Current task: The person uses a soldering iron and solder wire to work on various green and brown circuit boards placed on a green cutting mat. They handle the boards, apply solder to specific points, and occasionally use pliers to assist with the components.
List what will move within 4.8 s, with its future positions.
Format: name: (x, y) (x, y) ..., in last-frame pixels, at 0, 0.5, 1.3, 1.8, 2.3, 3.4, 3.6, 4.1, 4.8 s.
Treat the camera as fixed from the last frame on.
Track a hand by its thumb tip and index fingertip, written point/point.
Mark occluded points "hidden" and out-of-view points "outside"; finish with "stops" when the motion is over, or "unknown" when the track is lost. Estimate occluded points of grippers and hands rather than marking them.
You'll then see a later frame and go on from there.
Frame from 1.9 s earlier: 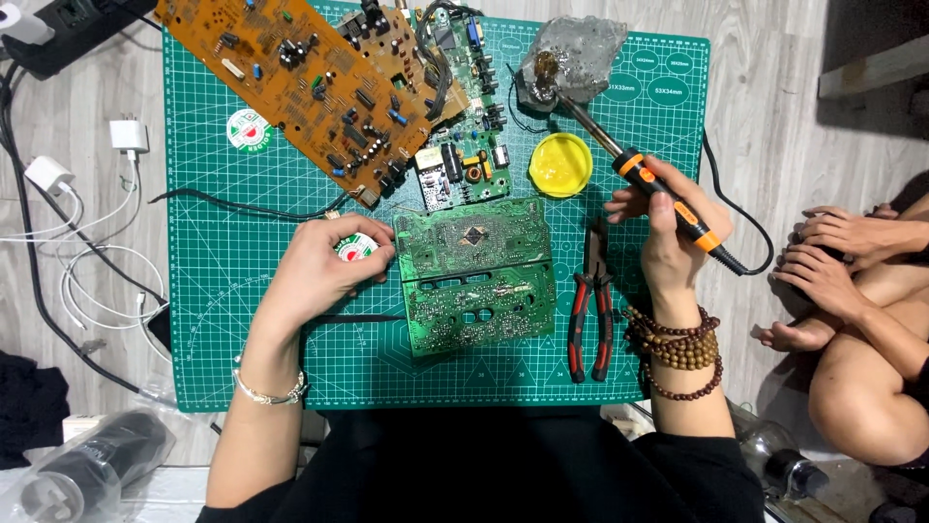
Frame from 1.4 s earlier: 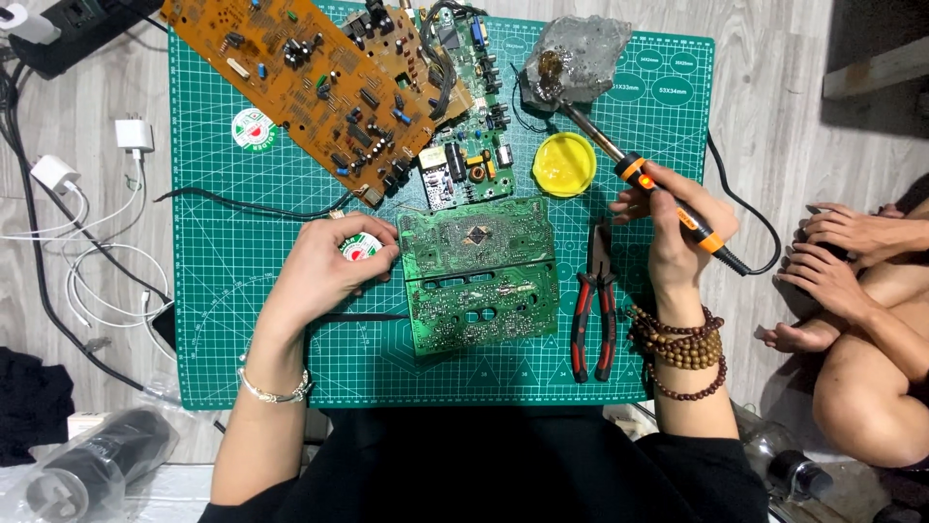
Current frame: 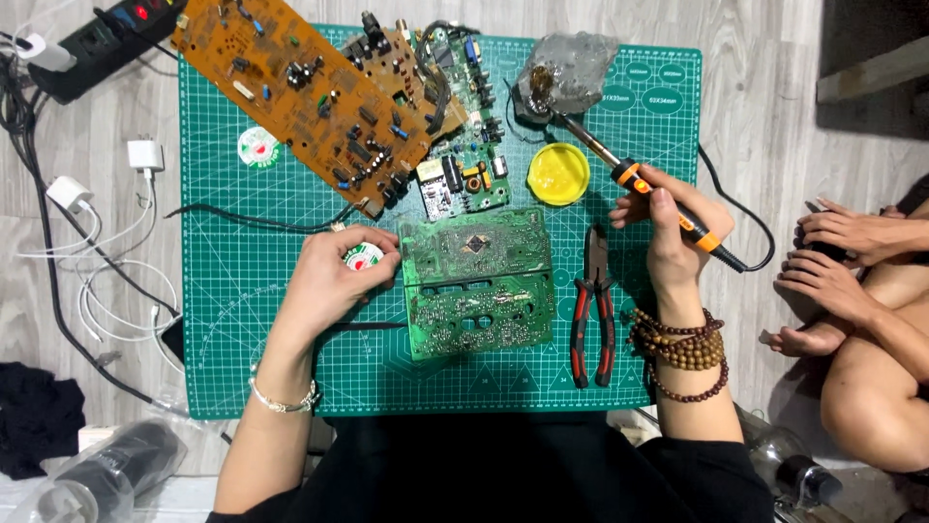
black and orange soldering iron: (640, 185) (649, 186) (645, 184) (648, 180) (647, 183) (648, 181) (648, 183) (658, 185) (673, 183)
right hand: (658, 192)/(640, 167) (669, 192)/(654, 170) (671, 190)/(666, 165) (668, 189)/(655, 171) (669, 189)/(665, 177) (667, 186)/(664, 180) (666, 187)/(663, 182) (683, 187)/(679, 191) (715, 179)/(700, 192)

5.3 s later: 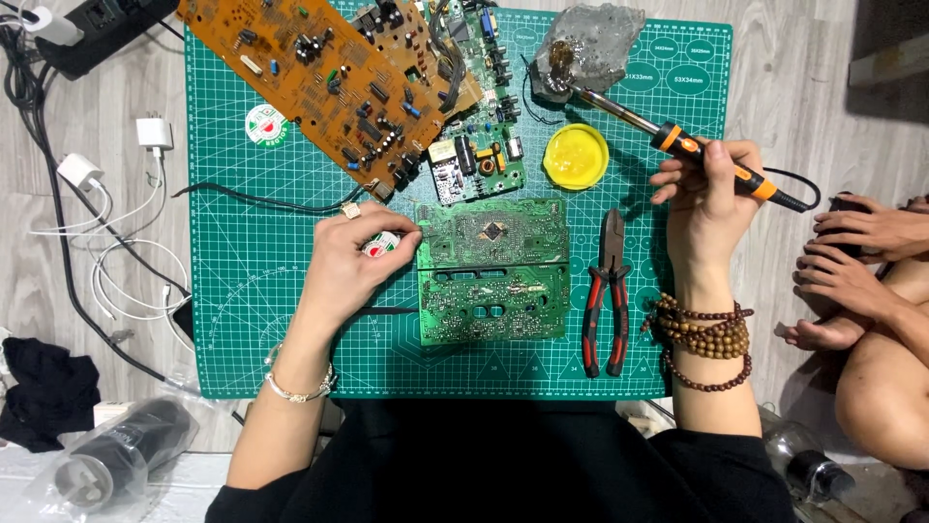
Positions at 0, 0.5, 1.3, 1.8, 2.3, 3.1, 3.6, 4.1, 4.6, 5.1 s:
black and orange soldering iron: (679, 145) (678, 145) (685, 143) (691, 154) (721, 145) (730, 150) (716, 152) stops
right hand: (714, 143)/(706, 152) (702, 147)/(696, 139) (714, 145)/(704, 139) (727, 154)/(711, 147) (771, 148)/(740, 143) (770, 151)/(749, 153) (755, 149)/(734, 144) (750, 146)/(728, 137) (756, 151)/(737, 140) (744, 154)/(737, 138)

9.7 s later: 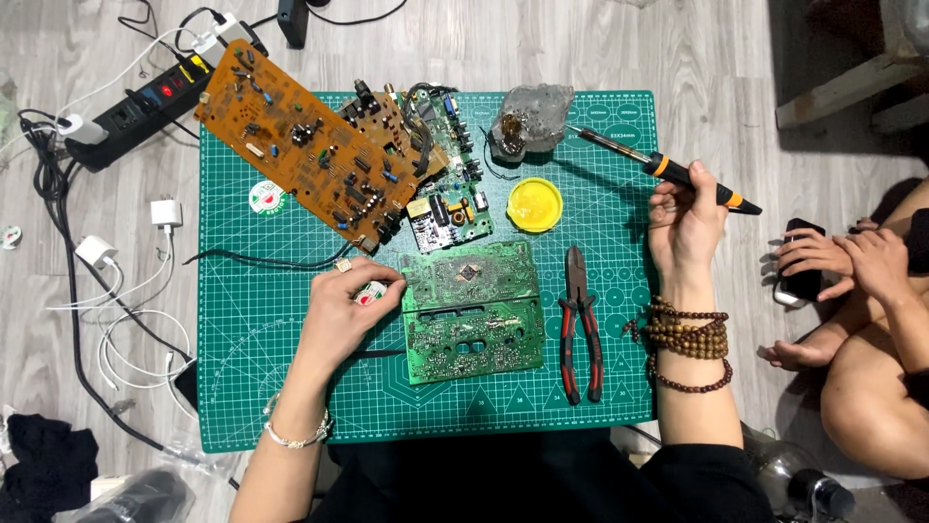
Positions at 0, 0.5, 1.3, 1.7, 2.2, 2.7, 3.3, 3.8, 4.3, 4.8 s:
small solder wire spool with white, green and red label: (370, 293) (370, 294) (370, 292) (369, 292) (370, 292) (371, 292) (374, 298) (376, 303) (372, 303) (399, 306)
left hand: (404, 285)/(405, 285) (405, 285)/(405, 285) (405, 285)/(407, 285) (404, 283)/(404, 283) (404, 282)/(405, 282) (406, 282)/(407, 283) (407, 289)/(408, 289) (408, 297)/(408, 295) (404, 295)/(405, 294) (437, 289)/(437, 289)
right hand: (698, 162)/(679, 180) (698, 166)/(679, 177) (688, 163)/(665, 157) (675, 176)/(667, 157) (675, 164)/(670, 152) (677, 155)/(665, 164) (681, 164)/(664, 179) (679, 175)/(662, 189) (696, 175)/(675, 189) (692, 194)/(680, 192)

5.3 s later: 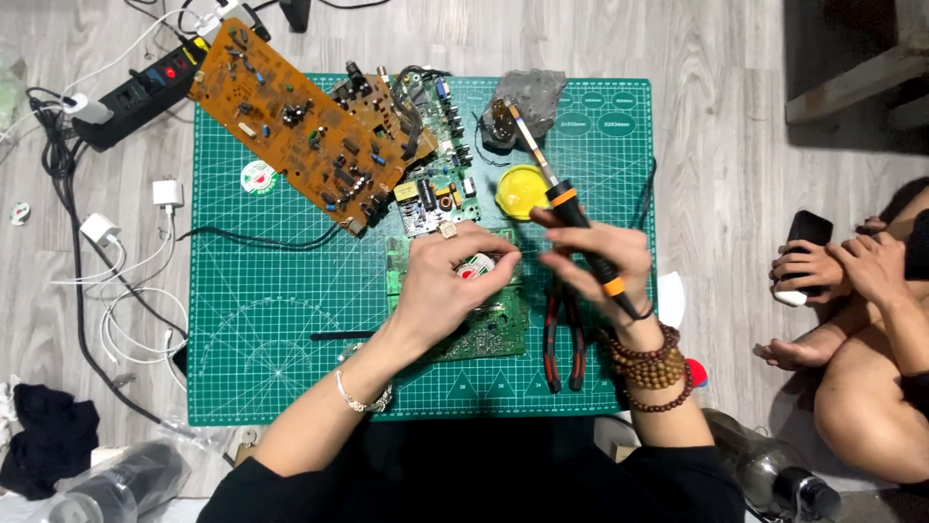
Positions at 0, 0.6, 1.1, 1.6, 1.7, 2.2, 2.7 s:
black and orange soldering iron: (568, 208) (586, 201) (679, 199) (670, 213) stops
small solder wire spool with white, green and red label: (473, 267) (423, 255) (385, 282) (386, 303) (386, 308) (375, 315) (370, 323)
left hand: (515, 258)/(514, 255) (467, 244)/(467, 242) (429, 270)/(430, 266) (433, 297)/(432, 290) (433, 302)/(432, 293) (421, 310)/(409, 300) (408, 310)/(403, 312)
right hand: (531, 253)/(535, 237) (575, 239)/(564, 225) (712, 214)/(690, 185) (712, 196)/(678, 202) (707, 199)/(677, 205) (715, 207)/(676, 202) (711, 197)/(673, 199)

